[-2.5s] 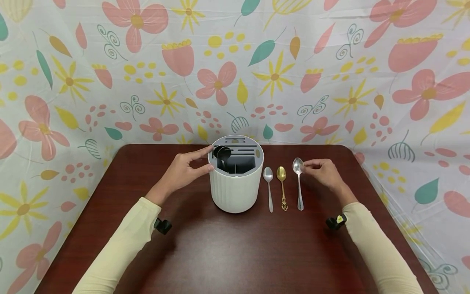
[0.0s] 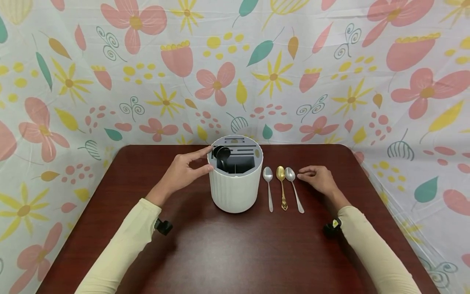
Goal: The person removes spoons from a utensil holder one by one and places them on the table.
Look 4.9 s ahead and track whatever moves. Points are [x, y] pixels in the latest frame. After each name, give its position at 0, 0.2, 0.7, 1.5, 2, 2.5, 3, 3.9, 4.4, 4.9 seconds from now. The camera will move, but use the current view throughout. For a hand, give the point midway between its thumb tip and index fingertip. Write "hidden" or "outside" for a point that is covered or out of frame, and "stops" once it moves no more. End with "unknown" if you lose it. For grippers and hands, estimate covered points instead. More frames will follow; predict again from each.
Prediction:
right hand: [306, 174] [307, 173] [308, 159] [286, 134] [262, 132] [244, 140] [236, 146] [233, 152] [236, 153] [238, 152]

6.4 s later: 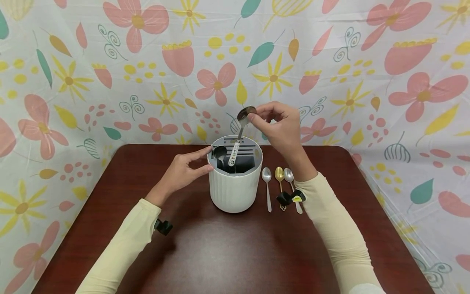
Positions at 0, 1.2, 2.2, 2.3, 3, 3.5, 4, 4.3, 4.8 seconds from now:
spoon with white patterned handle: [239, 136] [289, 122] [311, 146] [312, 149] [313, 169] [313, 179] [312, 182] [310, 183] [308, 185]
right hand: [260, 115] [309, 96] [327, 122] [326, 127] [324, 148] [322, 159] [321, 162] [319, 163] [315, 165]

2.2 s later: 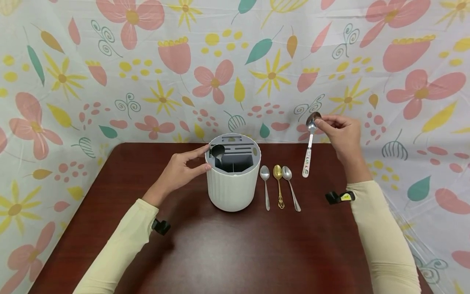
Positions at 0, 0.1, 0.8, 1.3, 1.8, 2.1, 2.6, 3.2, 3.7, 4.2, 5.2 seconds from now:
spoon with white patterned handle: [310, 145] [311, 148] [312, 168] [312, 177] [311, 180] [309, 181] [307, 183] [306, 185] [306, 187] [306, 189] [311, 195]
right hand: [325, 120] [324, 125] [323, 146] [321, 157] [320, 161] [317, 161] [314, 163] [311, 165] [310, 167] [312, 170] [310, 140]

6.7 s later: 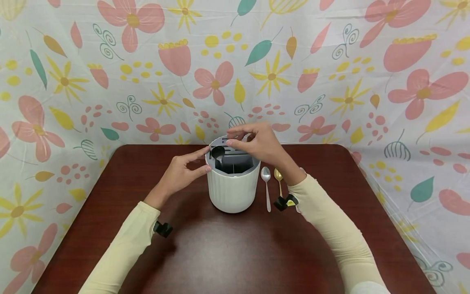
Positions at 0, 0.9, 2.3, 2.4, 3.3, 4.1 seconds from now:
long thin silver spoon: [217, 154] [218, 154] [223, 154] [223, 153] [226, 143] [241, 123]
right hand: [235, 138] [227, 151] [234, 143] [234, 140] [240, 121] [259, 95]

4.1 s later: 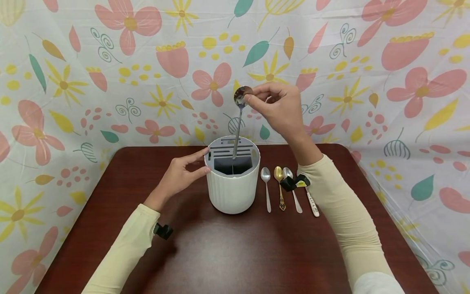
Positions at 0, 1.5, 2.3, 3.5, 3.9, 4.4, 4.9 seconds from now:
long thin silver spoon: [239, 124] [312, 132] [320, 162] [326, 179] [326, 182] [323, 183] [322, 185]
right hand: [256, 96] [328, 105] [331, 138] [337, 158] [337, 162] [333, 161] [330, 163]

